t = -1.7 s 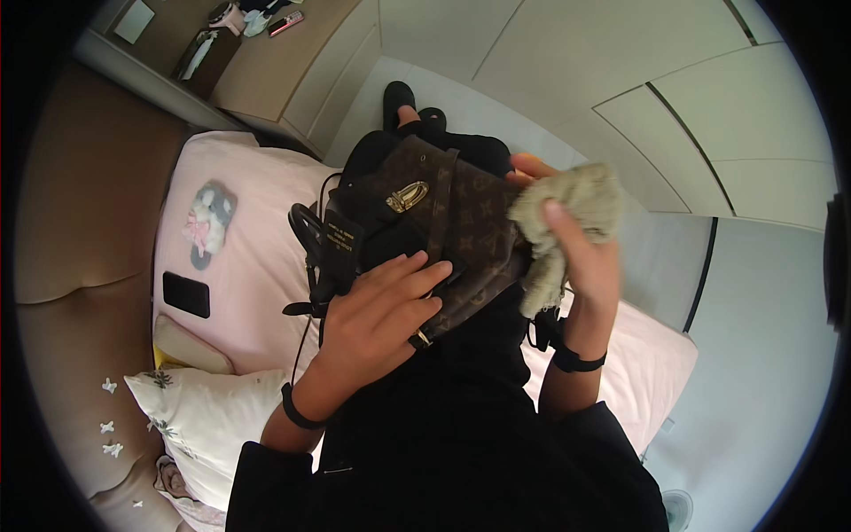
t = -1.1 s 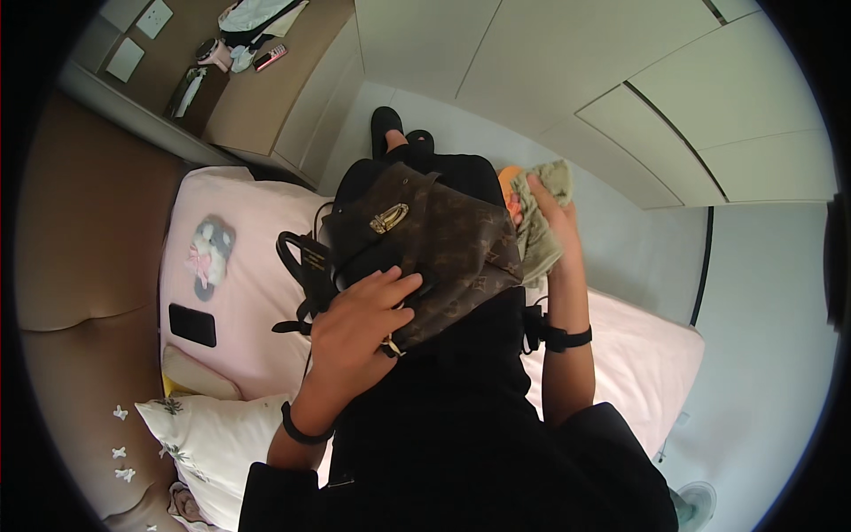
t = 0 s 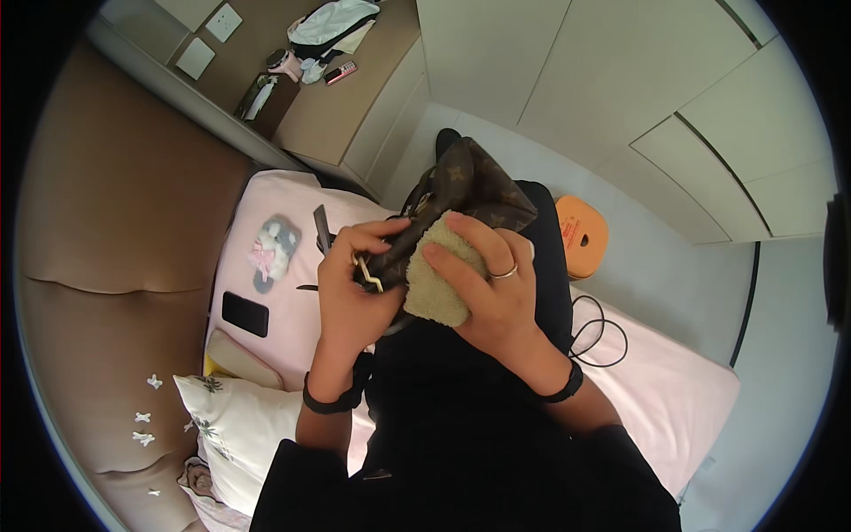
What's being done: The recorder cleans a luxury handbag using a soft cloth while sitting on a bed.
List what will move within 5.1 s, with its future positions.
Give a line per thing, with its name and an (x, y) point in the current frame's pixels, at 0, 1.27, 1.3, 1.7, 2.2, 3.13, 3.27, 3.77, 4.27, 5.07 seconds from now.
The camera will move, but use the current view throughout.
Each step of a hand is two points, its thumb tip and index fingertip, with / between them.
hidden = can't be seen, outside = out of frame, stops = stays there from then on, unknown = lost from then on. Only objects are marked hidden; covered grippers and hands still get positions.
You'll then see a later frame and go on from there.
brown monogram handbag with black flap: (449, 206) (447, 257) (450, 257) (449, 251) (447, 259) (466, 258) (462, 260) (456, 261) (452, 262) (448, 257)
olive-beige cleaning cloth: (441, 274) (486, 274) (487, 274) (513, 277) (516, 302) (509, 343) (511, 343) (507, 341) (488, 350) (504, 349)
left hand: (403, 272)/(382, 248) (418, 331)/(431, 314) (427, 325)/(438, 307) (474, 292)/(471, 277) (468, 364)/(475, 352) (255, 459)/(256, 464) (156, 416)/(161, 423) (269, 334)/(271, 313) (425, 274)/(400, 243) (431, 264)/(415, 243)
right hand: (447, 279)/(428, 249) (492, 292)/(485, 257) (493, 293)/(486, 257) (507, 284)/(500, 236) (519, 313)/(505, 281) (516, 350)/(497, 320) (516, 346)/(500, 323) (515, 344)/(497, 321) (494, 357)/(479, 333) (508, 356)/(490, 331)

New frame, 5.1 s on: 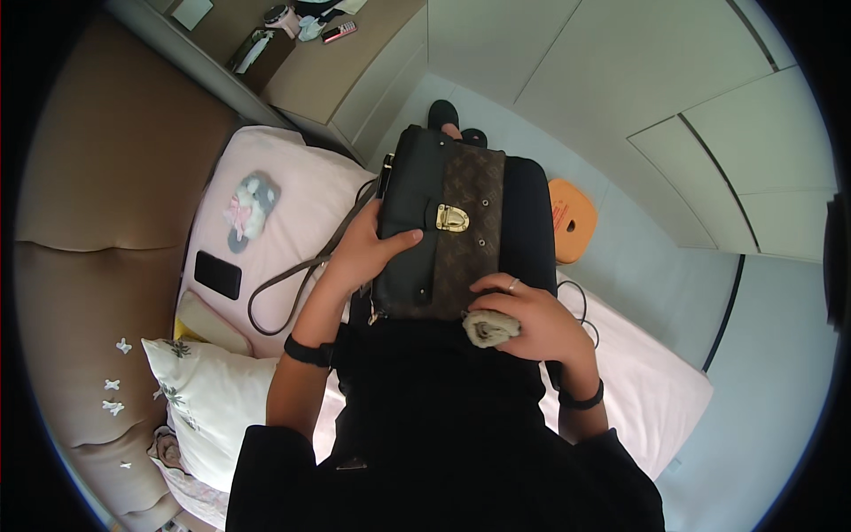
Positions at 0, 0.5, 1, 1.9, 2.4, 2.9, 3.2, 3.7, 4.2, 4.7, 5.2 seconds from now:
brown monogram handbag with black flap: (439, 226) (517, 245) (528, 254) (525, 265) (522, 245) (525, 257) (527, 261) (526, 260) (527, 254) (532, 252) (520, 250)
olive-beige cleaning cloth: (489, 329) (608, 223) (575, 200) (580, 202) (520, 264) (562, 278) (565, 280) (571, 281) (569, 274) (564, 267) (544, 268)
left hand: (420, 232)/(405, 208) (489, 293)/(476, 231) (522, 298)/(519, 252) (513, 304)/(511, 254) (507, 290)/(502, 235) (521, 289)/(513, 238) (510, 291)/(510, 241) (511, 288)/(510, 232) (508, 285)/(507, 229) (513, 289)/(513, 233) (504, 298)/(506, 229)
right hand: (493, 336)/(477, 308) (551, 236)/(610, 194) (566, 213)/(582, 178) (574, 212)/(591, 177) (524, 280)/(527, 246) (586, 255)/(561, 243) (584, 254)/(558, 245) (595, 250)/(569, 242) (595, 250)/(569, 233) (572, 267)/(578, 237) (517, 294)/(557, 234)

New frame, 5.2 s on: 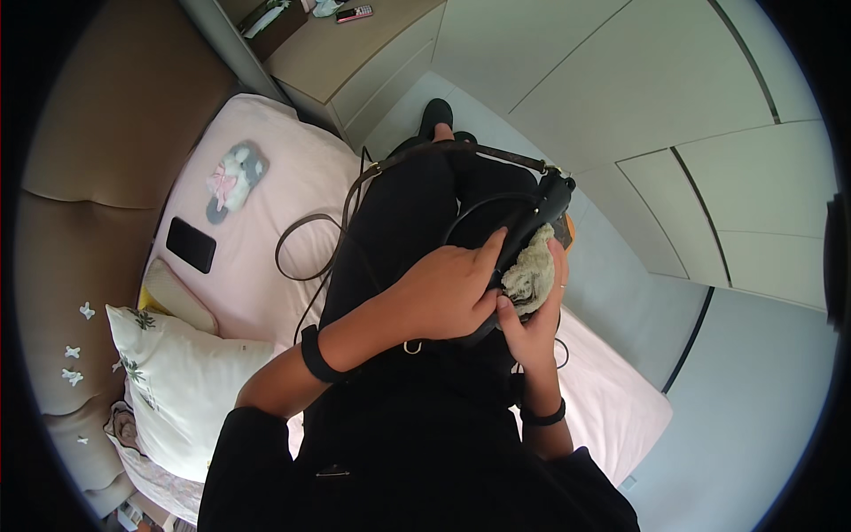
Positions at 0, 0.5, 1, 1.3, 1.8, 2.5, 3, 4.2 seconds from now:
brown monogram handbag with black flap: (511, 253) (515, 251) (511, 255) (508, 249) (521, 262) (485, 248) (517, 268) (498, 276)
olive-beige cleaning cloth: (531, 273) (535, 278) (566, 275) (524, 277) (543, 288) (531, 293) (608, 287) (509, 303)
left hand: (489, 298)/(499, 230) (485, 311)/(503, 232) (503, 285)/(500, 228) (492, 281)/(498, 229) (501, 294)/(513, 239) (486, 249)/(467, 201) (494, 247)/(483, 232) (487, 282)/(496, 263)
right hand: (501, 296)/(547, 241) (510, 296)/(540, 253) (563, 277)/(572, 250) (524, 292)/(539, 248) (544, 286)/(537, 267) (509, 284)/(530, 274) (596, 274)/(607, 257) (511, 320)/(512, 281)

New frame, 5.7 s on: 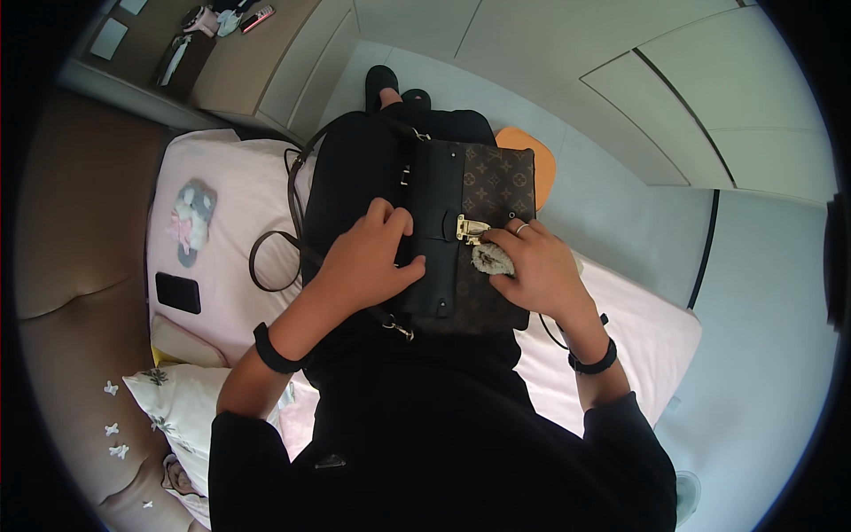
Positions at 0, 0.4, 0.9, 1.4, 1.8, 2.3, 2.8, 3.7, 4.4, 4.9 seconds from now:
brown monogram handbag with black flap: (468, 234) (467, 234) (447, 230) (434, 234) (448, 223) (446, 218) (450, 225) (454, 226) (444, 229) (444, 215)
olive-beige cleaning cloth: (492, 259) (492, 259) (503, 244) (576, 251) (444, 239) (476, 228) (478, 226) (481, 222) (451, 122) (441, 186)
left hand: (422, 265)/(406, 234) (445, 271)/(417, 205) (377, 208)/(379, 210) (380, 248)/(388, 227) (427, 249)/(430, 170) (432, 266)/(448, 177) (449, 288)/(453, 256) (455, 283)/(457, 255) (426, 278)/(438, 172) (421, 284)/(433, 185)
right hand: (502, 274)/(491, 237) (500, 276)/(484, 231) (505, 261)/(502, 222) (558, 246)/(574, 205) (420, 257)/(446, 193) (446, 250)/(460, 200) (451, 243)/(471, 191) (459, 235)/(480, 197) (449, 149)/(465, 96) (449, 210)/(447, 155)

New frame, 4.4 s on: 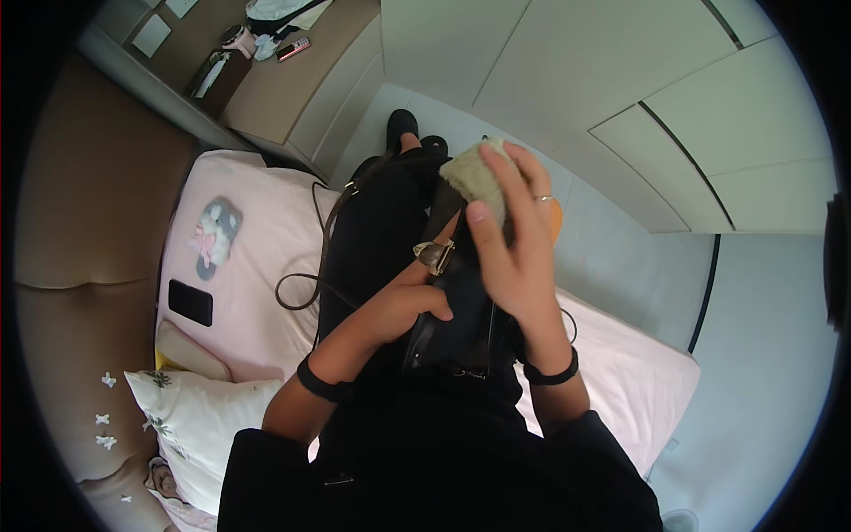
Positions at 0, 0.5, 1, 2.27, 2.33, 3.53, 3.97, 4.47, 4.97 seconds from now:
brown monogram handbag with black flap: (463, 273) (463, 260) (461, 260) (434, 261) (439, 259) (414, 257) (424, 251) (422, 263) (422, 266)
olive-beige cleaning cloth: (479, 180) (465, 234) (449, 230) (423, 370) (425, 369) (392, 163) (417, 347) (411, 231) (459, 199)
left hand: (445, 315)/(460, 221) (439, 320)/(454, 233) (462, 279)/(449, 202) (335, 198)/(423, 166) (338, 195)/(426, 170) (302, 218)/(356, 208) (314, 221)/(365, 216) (307, 233)/(366, 223) (311, 231)/(374, 224)
right hand: (476, 203)/(492, 157) (470, 256)/(473, 208) (456, 251)/(455, 209) (400, 409)/(382, 379) (399, 406)/(383, 371) (418, 214)/(396, 153) (450, 361)/(407, 367) (421, 300)/(408, 239) (459, 254)/(450, 201)

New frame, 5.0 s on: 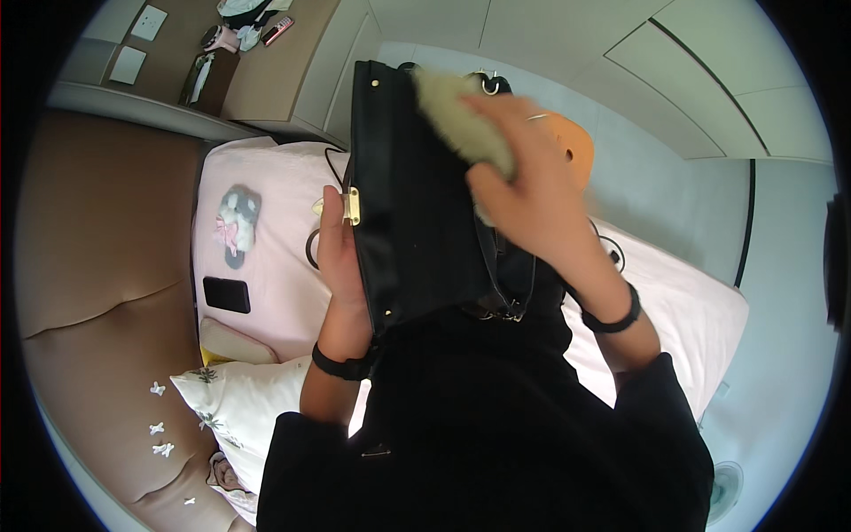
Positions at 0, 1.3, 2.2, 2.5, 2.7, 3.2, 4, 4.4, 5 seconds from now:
brown monogram handbag with black flap: (439, 206) (453, 196) (444, 173) (471, 173) (469, 191) (456, 173) stops
olive-beige cleaning cloth: (463, 126) (545, 276) (525, 296) (638, 204) (617, 162) (642, 106) (447, 248) (440, 250) (603, 156)
left hand: (316, 192)/(379, 171) (361, 117)/(425, 105) (347, 78)/(361, 52) (364, 192)/(364, 151) (404, 239)/(413, 190) (437, 199)/(454, 167) (386, 175)/(460, 167) (378, 199)/(465, 192) (454, 216)/(472, 211)
right hand: (475, 186)/(452, 130) (531, 264)/(557, 247) (535, 242)/(532, 227) (646, 164)/(647, 151) (604, 125)/(602, 114) (686, 83)/(673, 75) (455, 287)/(459, 266) (446, 283)/(414, 246) (588, 167)/(585, 120)

